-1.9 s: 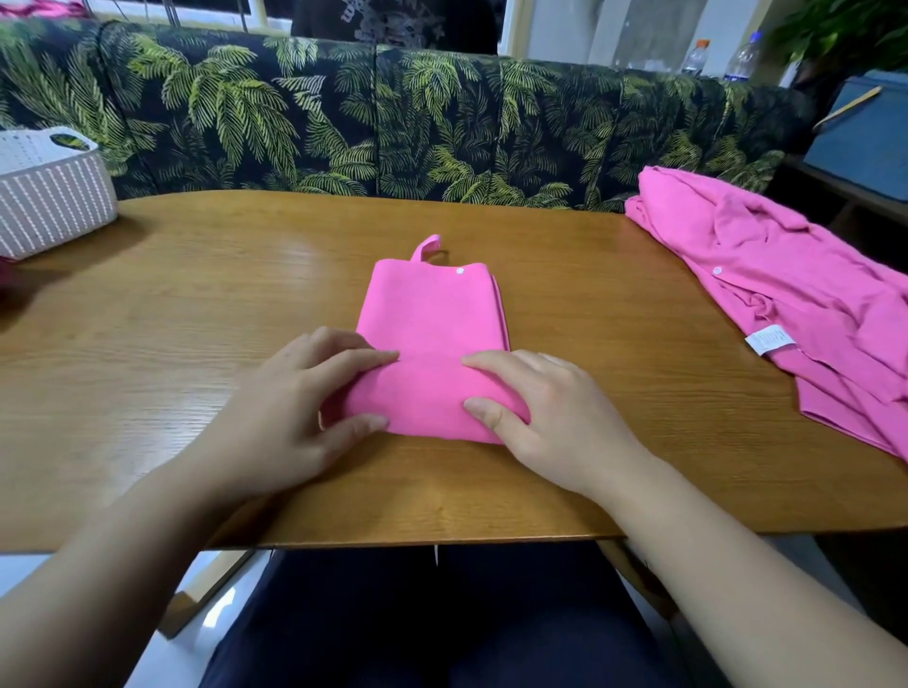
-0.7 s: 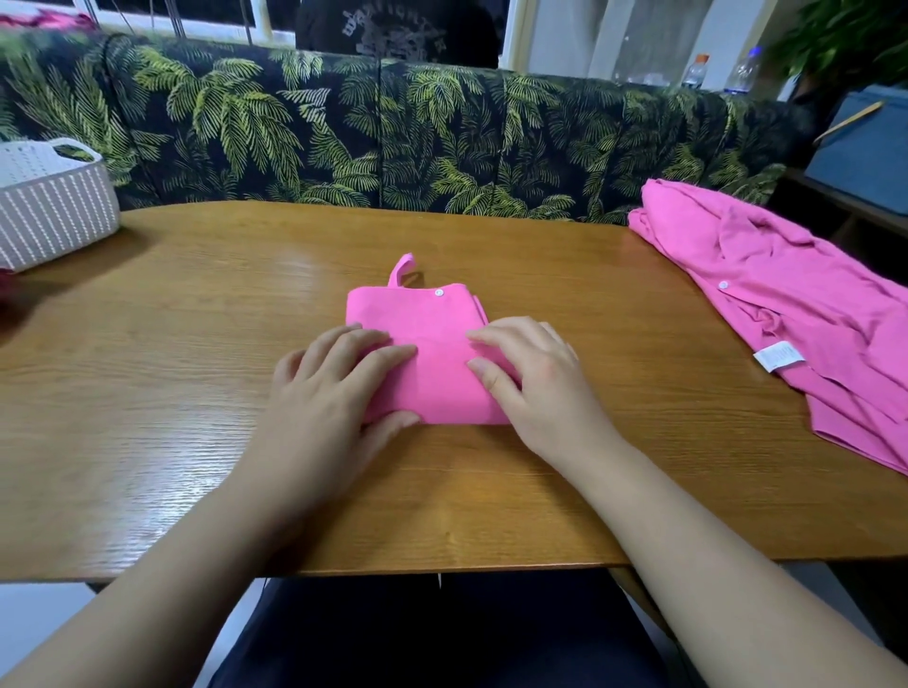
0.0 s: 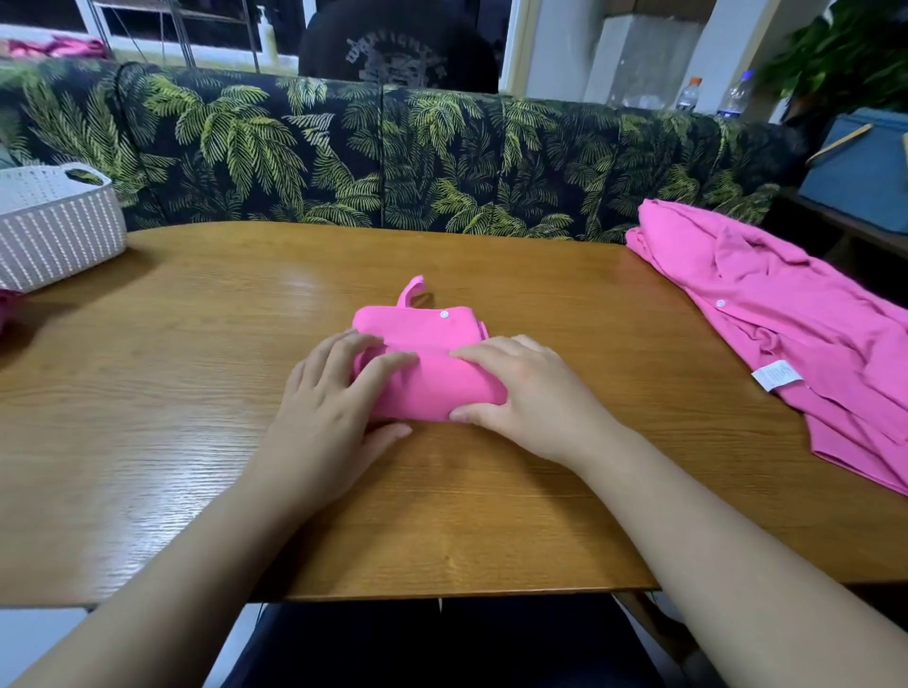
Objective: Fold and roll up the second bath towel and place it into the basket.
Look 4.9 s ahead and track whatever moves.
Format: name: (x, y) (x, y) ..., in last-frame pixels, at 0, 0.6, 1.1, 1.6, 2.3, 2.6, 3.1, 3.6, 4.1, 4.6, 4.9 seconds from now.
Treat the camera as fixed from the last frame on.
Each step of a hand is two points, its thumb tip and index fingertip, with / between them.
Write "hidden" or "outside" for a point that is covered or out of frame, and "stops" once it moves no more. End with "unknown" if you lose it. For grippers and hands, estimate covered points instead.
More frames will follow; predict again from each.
pink bath towel with loop strap: (426, 372) (423, 410) (416, 378) (418, 395) (425, 416) (412, 418) (412, 411) (412, 396) (414, 378) (446, 394) (442, 387)
left hand: (413, 428)/(406, 358) (398, 447)/(397, 378) (403, 410)/(349, 322) (390, 402)/(372, 341) (384, 448)/(363, 377) (373, 451)/(349, 384) (368, 407)/(351, 372) (347, 359)/(367, 364) (388, 399)/(384, 345) (381, 382)/(426, 363) (357, 368)/(326, 380)
right hand: (445, 407)/(445, 340) (431, 412)/(449, 374) (453, 431)/(452, 345) (468, 421)/(469, 367) (511, 351)/(456, 381) (501, 367)/(462, 393) (464, 443)/(480, 364) (485, 362)/(458, 340) (456, 349)/(467, 309) (448, 439)/(423, 342) (423, 433)/(421, 346)

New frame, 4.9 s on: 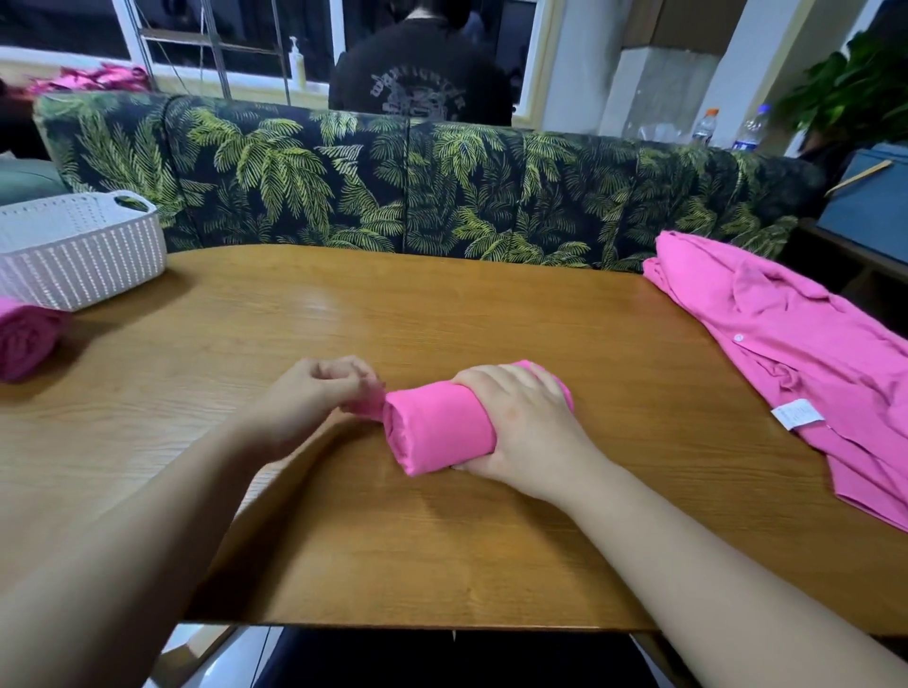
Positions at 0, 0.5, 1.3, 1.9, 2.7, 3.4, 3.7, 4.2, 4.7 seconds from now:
pink bath towel with loop strap: (465, 418) (433, 392) (427, 452) (387, 406) (69, 239) (29, 168) (77, 234) (45, 232) (45, 232)
rolled pink bath towel: (26, 338) (26, 338) (26, 338) (26, 338) (26, 338) (26, 338) (26, 338) (26, 338) outside
left hand: (385, 398)/(356, 409) (380, 436)/(368, 356) (396, 450)/(420, 406) (357, 479)/(346, 496) (111, 257)/(26, 198) (29, 190)/outside (75, 255)/(57, 217) outside/(3, 227) outside/(13, 293)
right hand: (445, 462)/(445, 377) (422, 433)/(449, 363) (443, 496)/(461, 389) (404, 432)/(445, 407) (85, 318)/(127, 267) (59, 253)/(35, 214) (83, 253)/(81, 251) (113, 268)/(53, 233) (112, 269)/(45, 242)

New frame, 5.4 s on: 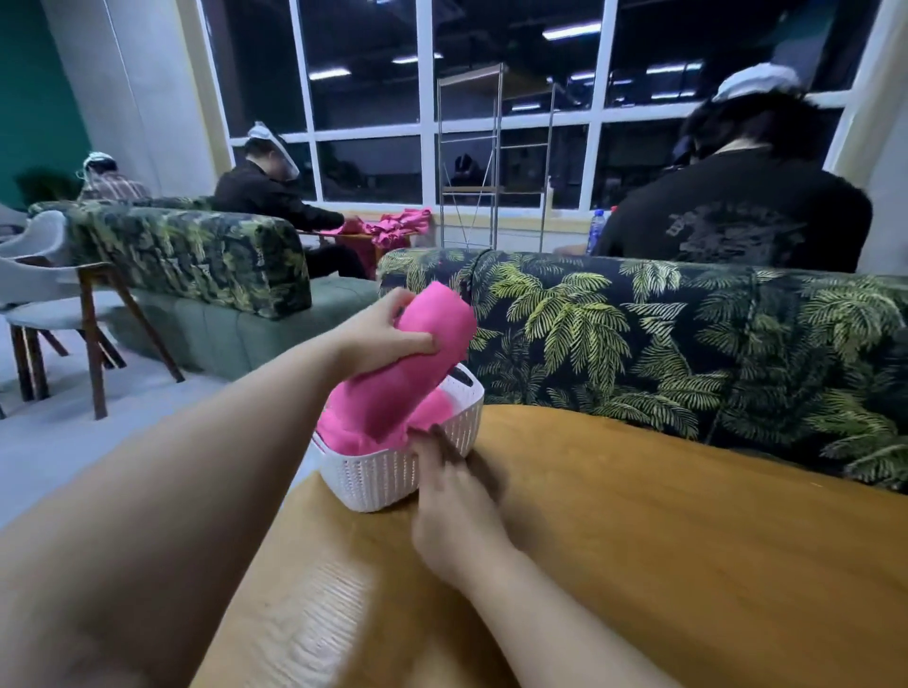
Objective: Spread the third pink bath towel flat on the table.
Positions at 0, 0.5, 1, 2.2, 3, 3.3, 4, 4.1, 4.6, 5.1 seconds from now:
rolled pink bath towel: (402, 369) (424, 408) (484, 477) stops
left hand: (443, 340)/(423, 300) (437, 364)/(427, 358) (679, 587)/(642, 536) outside unknown
right hand: (427, 495)/(415, 427) (436, 502)/(415, 444) (733, 673)/(697, 578) unknown

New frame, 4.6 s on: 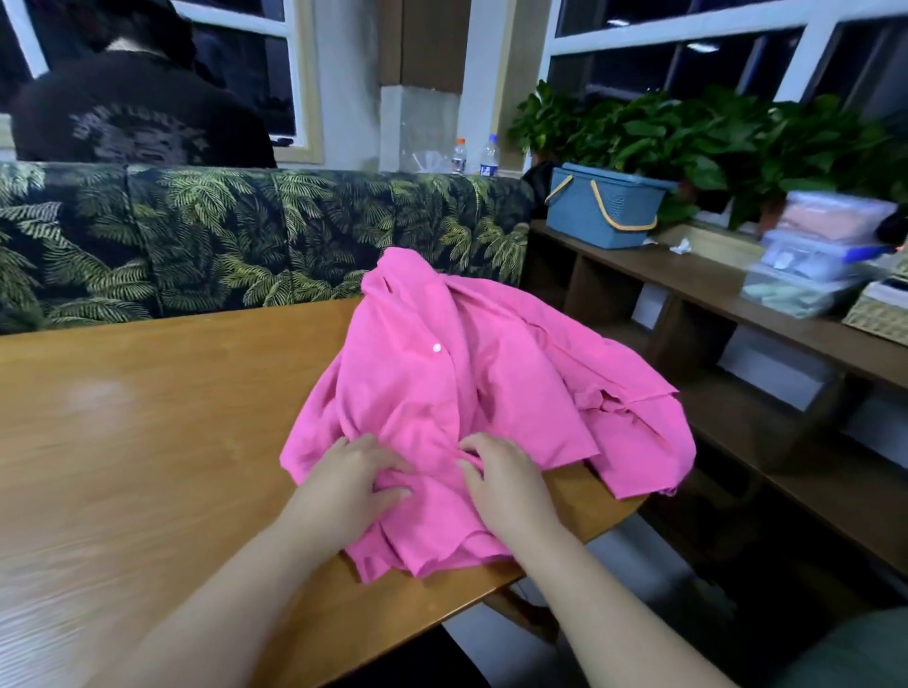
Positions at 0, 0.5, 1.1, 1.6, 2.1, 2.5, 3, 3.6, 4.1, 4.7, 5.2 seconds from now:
large pink bath towel with white button: (426, 404) (378, 379) (346, 387) (188, 462) (220, 366) (222, 345) (219, 333) (220, 347) (224, 351) (194, 350) (206, 342)
left hand: (414, 493)/(416, 459) (241, 395)/(264, 387) (290, 474)/(324, 452) (203, 469)/(131, 518) (252, 361)/(237, 332) (255, 390)/(246, 380) (238, 384)/(237, 367) (209, 317)/(178, 319) (213, 305)/(195, 305) (32, 322)/(43, 317) (225, 291)/(220, 304)
right hand: (460, 456)/(459, 437) (499, 441)/(531, 394) (381, 466)/(378, 429) (331, 455)/(291, 446) (306, 380)/(324, 360) (281, 306)/(281, 304) (272, 281)/(269, 286) (246, 312)/(239, 322) (236, 311)/(231, 303) (237, 325)/(245, 317) (223, 308)/(221, 303)

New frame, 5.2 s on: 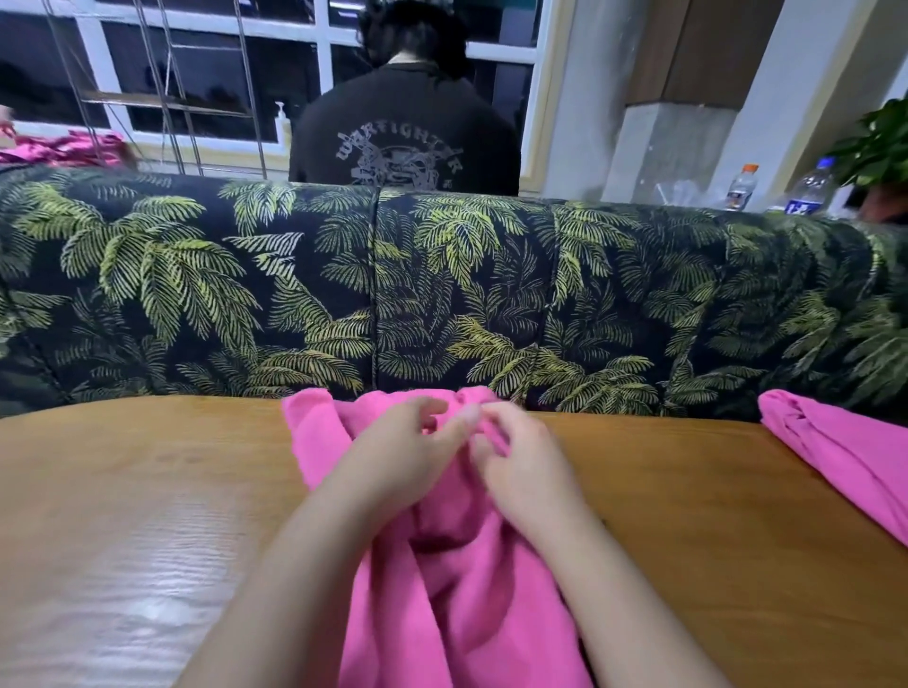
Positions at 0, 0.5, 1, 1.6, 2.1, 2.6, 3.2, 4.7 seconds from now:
large pink bath towel with white button: (447, 539) (439, 538) (440, 543) (445, 552) (461, 558) (506, 581) (566, 624) (454, 560)
left hand: (482, 411)/(461, 415) (416, 435)/(397, 427) (387, 400)/(372, 422) (451, 414)/(439, 369) (464, 455)/(423, 434) (492, 463)/(435, 457) (507, 555)/(547, 484) (412, 455)/(408, 429)
right hand: (468, 432)/(463, 414) (467, 463)/(465, 459) (524, 438)/(515, 438) (459, 423)/(457, 386) (464, 430)/(478, 424) (574, 468)/(553, 415) (659, 488)/(641, 431) (647, 445)/(636, 466)

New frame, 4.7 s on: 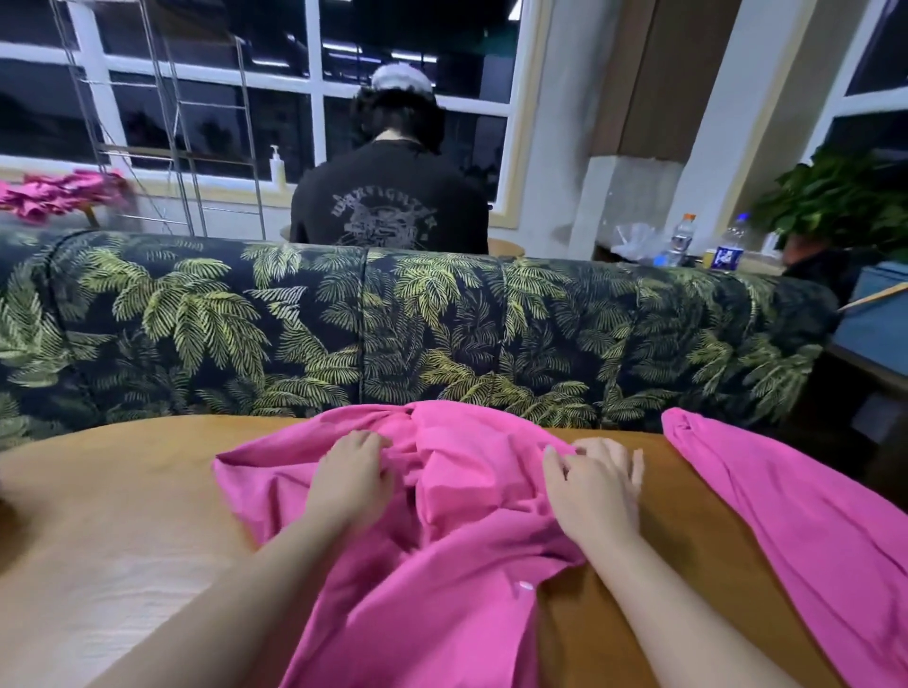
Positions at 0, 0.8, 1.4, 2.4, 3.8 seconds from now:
large pink bath towel with white button: (418, 532) (415, 529) (406, 579) outside outside
left hand: (389, 457)/(387, 439) (407, 445)/(404, 435) (420, 545)/(420, 554) outside unknown
right hand: (553, 446)/(553, 463) (536, 432)/(518, 419) (576, 522)/(582, 536) outside outside

